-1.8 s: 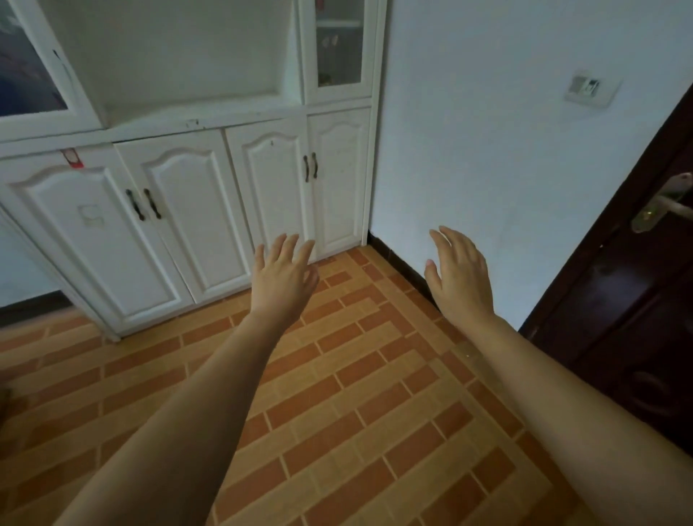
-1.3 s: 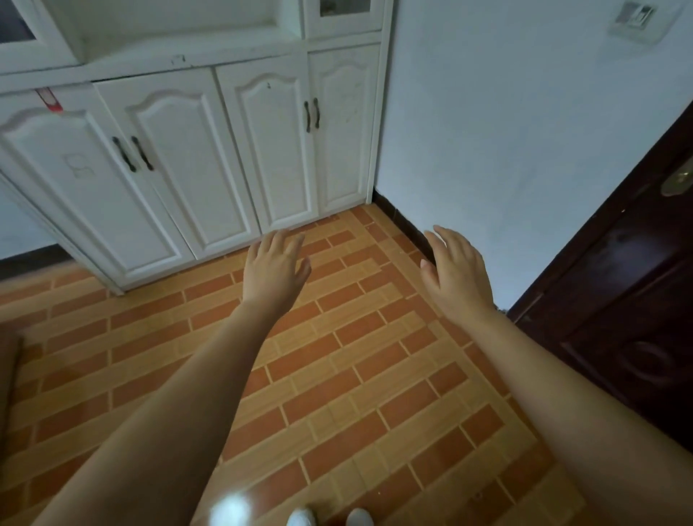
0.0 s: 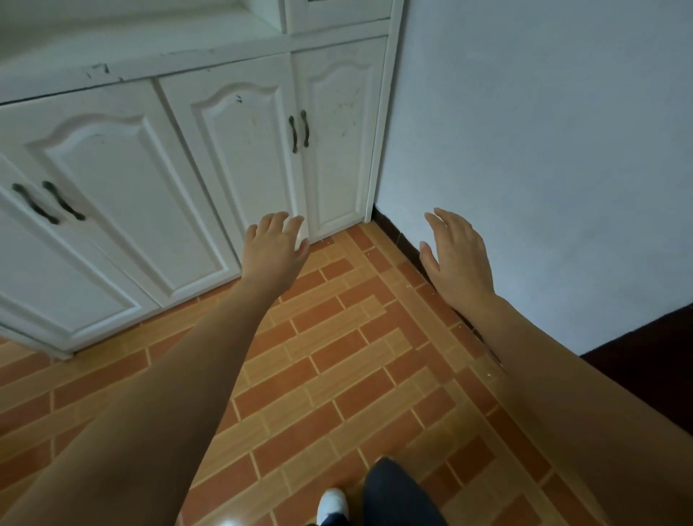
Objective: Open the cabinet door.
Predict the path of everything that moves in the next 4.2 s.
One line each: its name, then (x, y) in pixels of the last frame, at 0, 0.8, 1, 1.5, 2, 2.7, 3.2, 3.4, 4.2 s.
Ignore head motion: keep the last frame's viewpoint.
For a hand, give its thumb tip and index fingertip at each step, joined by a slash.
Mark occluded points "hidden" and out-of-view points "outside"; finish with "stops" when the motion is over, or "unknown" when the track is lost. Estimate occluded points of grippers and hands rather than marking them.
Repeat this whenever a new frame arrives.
left hand: (305, 238)/(297, 216) (330, 118)/(321, 103) (324, 103)/(316, 88) (306, 77)/(299, 64) (299, 49)/(291, 35) outside outside outside outside
right hand: (425, 240)/(430, 215) (410, 111)/(411, 97) (398, 99)/(399, 85) (370, 73)/(374, 61) (359, 46)/(361, 33) outside outside outside outside

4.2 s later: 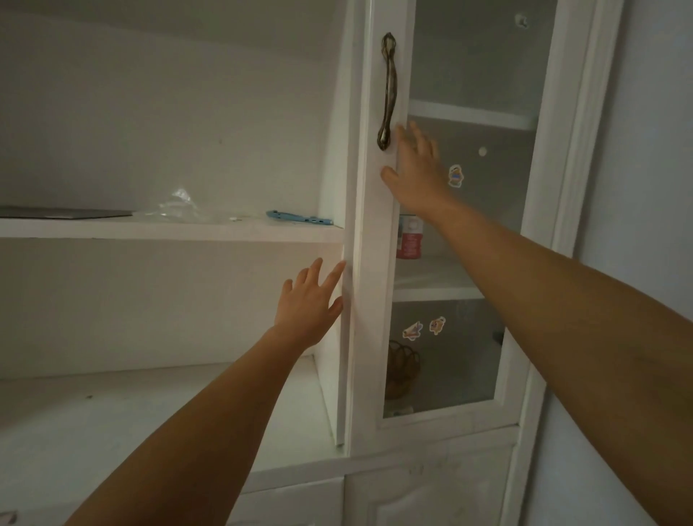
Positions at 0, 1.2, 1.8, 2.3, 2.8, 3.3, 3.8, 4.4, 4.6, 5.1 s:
white glass-paned cabinet door with stickers: (468, 201) (473, 180) (472, 188) (467, 192) (464, 193) (472, 212) (469, 215) (465, 226) (470, 225) (510, 239)
left hand: (346, 294)/(341, 256) (340, 308)/(339, 268) (350, 304)/(337, 260) (351, 305)/(336, 259) (350, 302)/(332, 257) (348, 303)/(334, 258) (351, 323)/(357, 293) (359, 349)/(374, 317) (365, 351)/(381, 324) (401, 377)/(428, 359)
right hand: (385, 166)/(399, 123) (373, 139)/(380, 124) (379, 128)/(382, 110) (381, 138)/(383, 116) (370, 129)/(382, 115) (397, 119)/(411, 99) (394, 128)/(414, 101) (377, 210)/(420, 136) (381, 230)/(421, 142) (428, 231)/(488, 135)

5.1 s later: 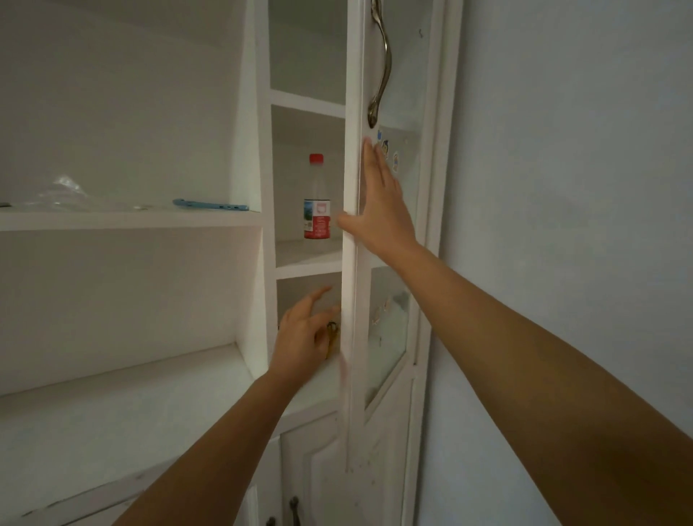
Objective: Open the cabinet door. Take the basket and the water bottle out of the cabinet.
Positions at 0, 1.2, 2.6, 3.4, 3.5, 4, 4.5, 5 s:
white glass-paned cabinet door with stickers: (392, 212) (519, 218) (541, 234) stops
left hand: (322, 329)/(342, 311) (476, 347)/(476, 307) (473, 340)/(471, 301) (316, 368)/(308, 331) (319, 368)/(310, 333) (333, 375)/(325, 340) (325, 351)/(320, 325) (321, 352)/(318, 333)
right hand: (334, 208)/(371, 134) (583, 225)/(575, 181) (567, 248)/(576, 210) (433, 324)/(428, 293) (433, 328)/(428, 300) (418, 345)/(412, 326) (378, 333)/(375, 318) (369, 327)/(366, 316)

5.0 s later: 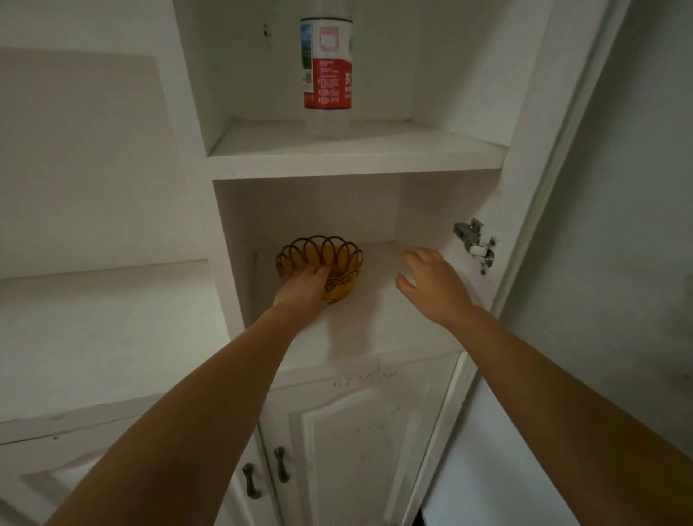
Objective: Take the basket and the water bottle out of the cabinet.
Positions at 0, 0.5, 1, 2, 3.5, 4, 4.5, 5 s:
yellow woven basket: (321, 268) (319, 270) (316, 268) (309, 277) (303, 245) (311, 255) (310, 276) (183, 442)
clear water bottle with red cap: (327, 56) (327, 56) (327, 56) (327, 56) (334, 24) outside (459, 4) (434, 300)
left hand: (325, 294)/(327, 266) (320, 294)/(329, 284) (314, 297)/(327, 279) (315, 311)/(325, 294) (302, 266)/(309, 256) (313, 282)/(322, 268) (317, 327)/(325, 302) outside
right hand: (398, 273)/(400, 254) (396, 277)/(394, 257) (392, 273)/(387, 248) (410, 190)/(405, 157) (309, 78)/(343, 53) (362, 58)/(405, 26) (404, 106)/(465, 51) (355, 470)/(449, 338)

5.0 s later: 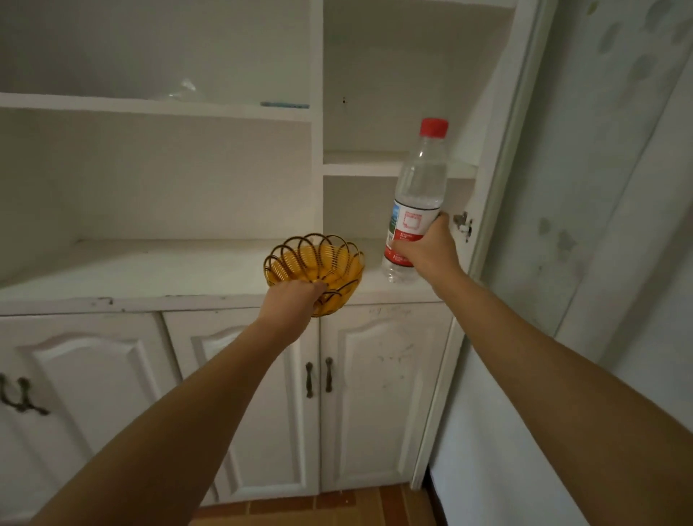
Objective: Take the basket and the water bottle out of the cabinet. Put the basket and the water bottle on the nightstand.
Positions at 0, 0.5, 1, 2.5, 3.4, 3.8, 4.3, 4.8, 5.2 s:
yellow woven basket: (314, 273) (166, 321) outside hidden hidden hidden hidden hidden hidden
clear water bottle with red cap: (416, 203) (294, 272) outside hidden hidden hidden hidden hidden hidden
left hand: (316, 297)/(321, 288) (176, 351)/(182, 340) outside unknown
right hand: (387, 244)/(420, 215) (273, 321)/(306, 281) outside/(23, 395) unknown

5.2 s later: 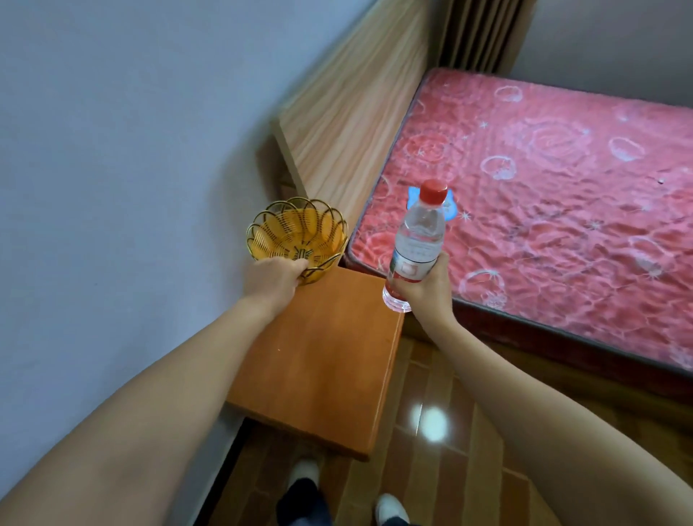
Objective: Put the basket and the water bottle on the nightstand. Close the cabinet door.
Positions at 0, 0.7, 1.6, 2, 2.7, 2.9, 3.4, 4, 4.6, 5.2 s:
yellow woven basket: (298, 239) (301, 250) (305, 282) (304, 281) (303, 284) (303, 284) (303, 284) (303, 284) hidden hidden
clear water bottle with red cap: (416, 246) (383, 267) (363, 289) (362, 291) (361, 287) (360, 287) (357, 298) (357, 298) (357, 298) hidden
left hand: (299, 270)/(305, 260) (300, 276)/(305, 273) (294, 304)/(297, 306) (294, 305)/(299, 307) (291, 308)/(298, 308) (289, 315)/(299, 301) (283, 297)/(285, 277) (313, 228)/(311, 201) (527, 244)/(533, 208) outside
right hand: (390, 281)/(418, 259) (357, 286)/(388, 273) (344, 303)/(369, 289) (343, 305)/(367, 291) (343, 302)/(368, 287) (342, 305)/(369, 285) (352, 302)/(379, 280) (396, 250)/(415, 226) outside unknown

